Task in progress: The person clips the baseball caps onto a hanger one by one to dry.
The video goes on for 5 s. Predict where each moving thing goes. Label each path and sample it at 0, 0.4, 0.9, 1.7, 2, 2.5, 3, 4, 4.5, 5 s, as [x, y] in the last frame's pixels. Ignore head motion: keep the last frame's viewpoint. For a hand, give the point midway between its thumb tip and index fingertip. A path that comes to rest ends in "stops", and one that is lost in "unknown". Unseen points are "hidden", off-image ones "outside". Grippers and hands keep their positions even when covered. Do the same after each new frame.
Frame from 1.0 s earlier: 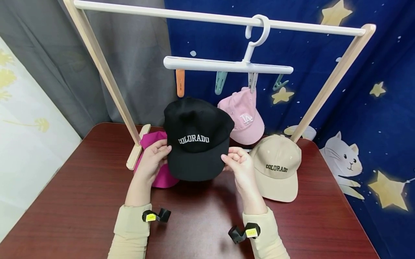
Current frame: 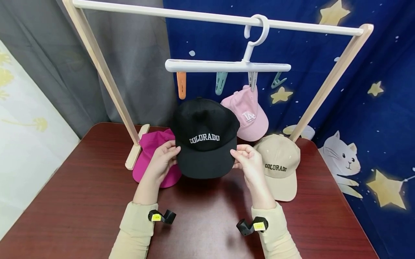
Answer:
right hand: [230, 151] [232, 148] [232, 144] [239, 110] [233, 96] [226, 84] [222, 77] [221, 76] [221, 78] [223, 80]

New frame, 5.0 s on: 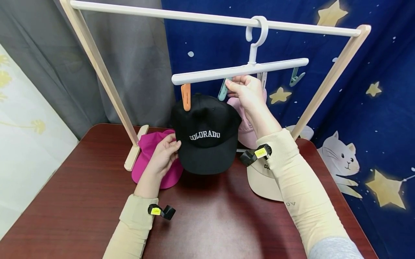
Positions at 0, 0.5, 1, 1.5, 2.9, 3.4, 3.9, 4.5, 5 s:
black Colorado baseball cap: [206, 134] [207, 132] [207, 132] [206, 130] [210, 128] stops
left hand: [177, 139] [179, 137] [178, 137] [178, 136] [180, 138] [178, 139] [174, 141] [168, 142] [151, 142]
right hand: [223, 80] [225, 82] [221, 83] [222, 82] [228, 90] [232, 95] [238, 102] [237, 111] [229, 130]

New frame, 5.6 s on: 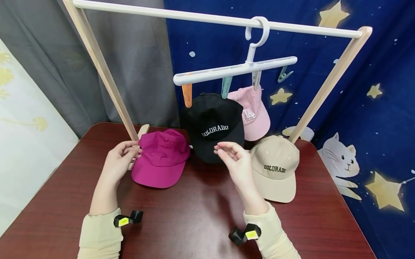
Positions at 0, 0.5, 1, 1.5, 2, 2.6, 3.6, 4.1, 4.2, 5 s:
left hand: [133, 145] [125, 148] [131, 151] [134, 153] [135, 153] [137, 155] [136, 157] [132, 159] [132, 159] [135, 166]
right hand: [215, 148] [197, 162] [189, 166] [186, 171] [181, 172] [178, 170] [179, 171] stops

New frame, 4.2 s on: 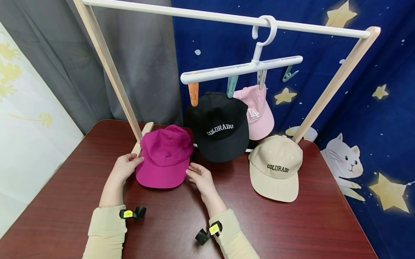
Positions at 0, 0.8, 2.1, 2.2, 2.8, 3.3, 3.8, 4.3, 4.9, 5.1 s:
magenta baseball cap: [165, 157] [166, 157] [162, 165] [161, 165] [160, 163] [159, 162] [160, 160] [161, 158] [164, 153] [166, 152]
left hand: [136, 157] [139, 163] [134, 165] [134, 164] [131, 162] [130, 158] [129, 154] [131, 149] [132, 148] [133, 147]
right hand: [184, 167] [186, 168] [182, 166] [182, 166] [182, 165] [181, 163] [181, 161] [183, 161] [189, 157] [191, 155]

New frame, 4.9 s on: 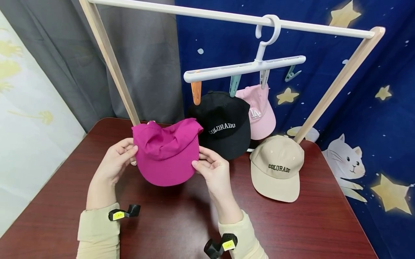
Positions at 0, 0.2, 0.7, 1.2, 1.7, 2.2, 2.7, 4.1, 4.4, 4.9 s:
magenta baseball cap: [166, 152] [168, 151] [173, 146] [175, 143] [175, 142] [174, 141] [171, 141] [166, 135] stops
left hand: [134, 147] [135, 145] [141, 140] [145, 138] [144, 137] [143, 138] [141, 137] [135, 130] [133, 128] [134, 127]
right hand: [191, 156] [193, 154] [198, 146] [202, 135] [208, 115] [202, 89] [194, 83] [188, 80] stops

